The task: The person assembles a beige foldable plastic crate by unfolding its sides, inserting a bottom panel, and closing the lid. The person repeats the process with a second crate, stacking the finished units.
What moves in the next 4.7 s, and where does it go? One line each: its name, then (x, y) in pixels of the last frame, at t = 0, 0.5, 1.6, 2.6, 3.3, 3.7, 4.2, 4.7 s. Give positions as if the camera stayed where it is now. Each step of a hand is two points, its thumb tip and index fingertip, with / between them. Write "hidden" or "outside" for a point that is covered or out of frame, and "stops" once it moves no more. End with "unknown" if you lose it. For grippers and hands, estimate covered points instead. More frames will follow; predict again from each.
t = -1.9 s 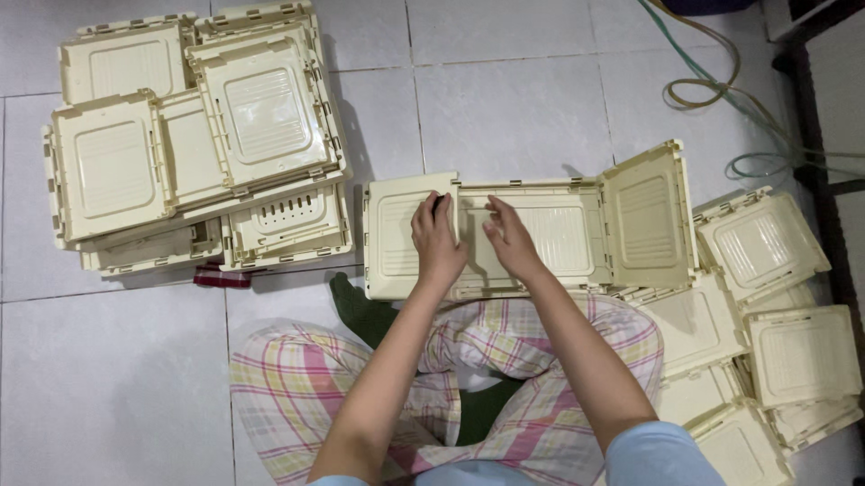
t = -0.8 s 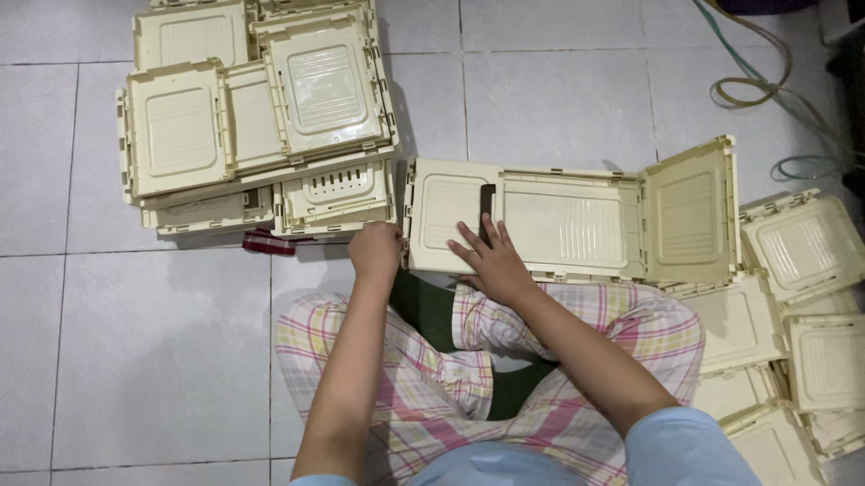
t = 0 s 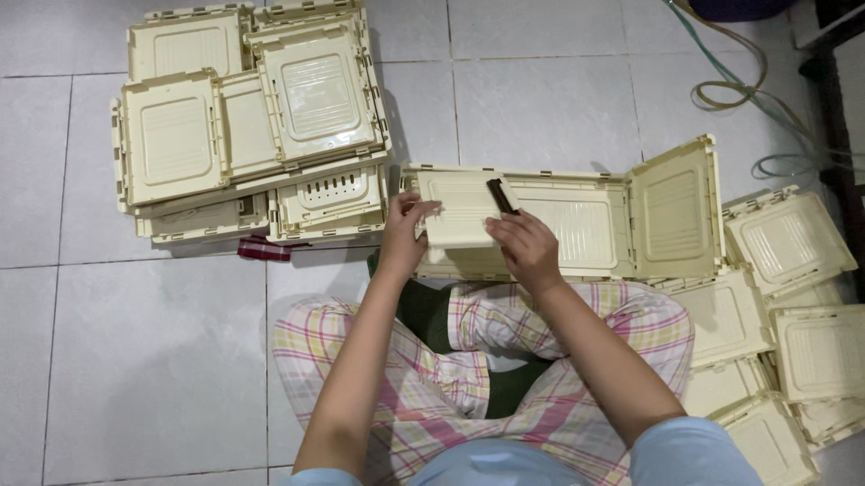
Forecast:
beige crate side panel with brown handle: (673, 213) (673, 213) (673, 213) (608, 207) (588, 205) (588, 204) (586, 205) (596, 200)
left hand: (426, 239)/(437, 206) (421, 185)/(412, 186) (451, 224)/(440, 195) (587, 206)/(557, 195) (557, 201)/(528, 187) (556, 198)/(537, 184) (565, 230)/(534, 220) (573, 226)/(552, 169)
right hand: (501, 235)/(489, 227) (513, 214)/(540, 177) (504, 248)/(522, 215) (628, 243)/(631, 216) (620, 250)/(619, 216) stops

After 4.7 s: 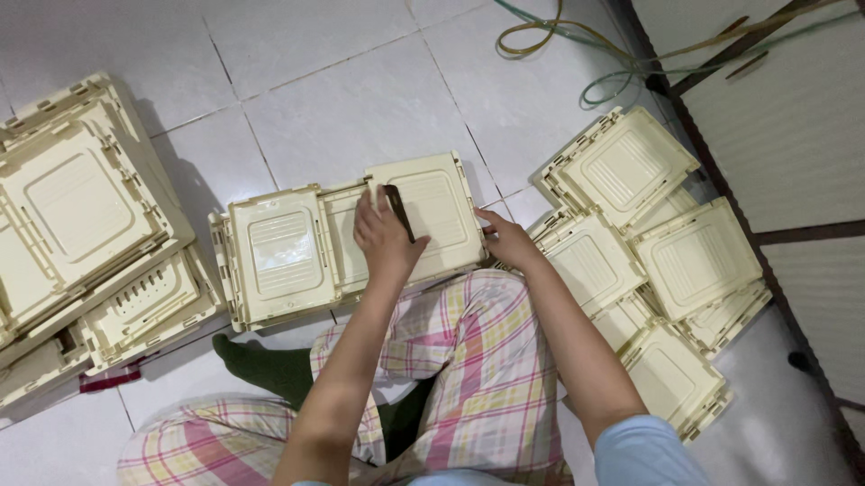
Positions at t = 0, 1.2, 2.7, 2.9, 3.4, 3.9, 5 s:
beige foldable plastic crate: (351, 240) (351, 240) (340, 234) (343, 245) (367, 214) (366, 190) (449, 122)
beige crate side panel with brown handle: (283, 255) (283, 255) (283, 255) (273, 249) (307, 225) (312, 216) (394, 159)
beige crate side panel with brown handle: (427, 213) (440, 231) (406, 222) (404, 222) (417, 172) (417, 149) (518, 77)
left hand: (424, 241)/(377, 194) (464, 172)/(420, 182) (382, 283)/(373, 244) (321, 316)/(322, 260) (342, 275)/(358, 235) (364, 251)/(322, 214) (403, 208)/(355, 189)
right hand: (484, 242)/(475, 208) (468, 192)/(467, 196) (437, 259)/(430, 225) (417, 296)/(402, 266) (432, 226)/(420, 217) (445, 212)/(436, 201) (440, 194)/(447, 167)

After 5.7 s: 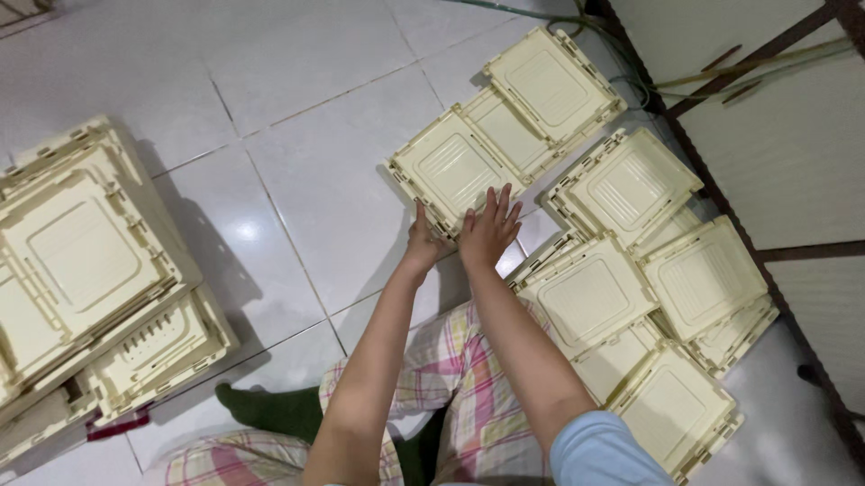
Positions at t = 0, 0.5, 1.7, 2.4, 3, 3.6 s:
beige foldable plastic crate: (506, 132) (533, 140) stops
beige crate side panel with brown handle: (456, 170) (473, 180) (473, 180) (473, 180) (473, 180) hidden
folded beige crate bundle with side panels: (20, 311) (20, 311) (37, 297) (36, 290) (255, 228) (366, 232)
left hand: (447, 238)/(416, 201) (339, 273)/(307, 243) (106, 327)/(134, 329) (107, 327)/(110, 327) (283, 274)/(284, 264) (346, 274)/(375, 267)
right hand: (470, 213)/(491, 188) (370, 272)/(367, 237) (205, 245)/(221, 216) (224, 254)/(234, 219) (432, 223)/(442, 193) (515, 226)/(524, 195)

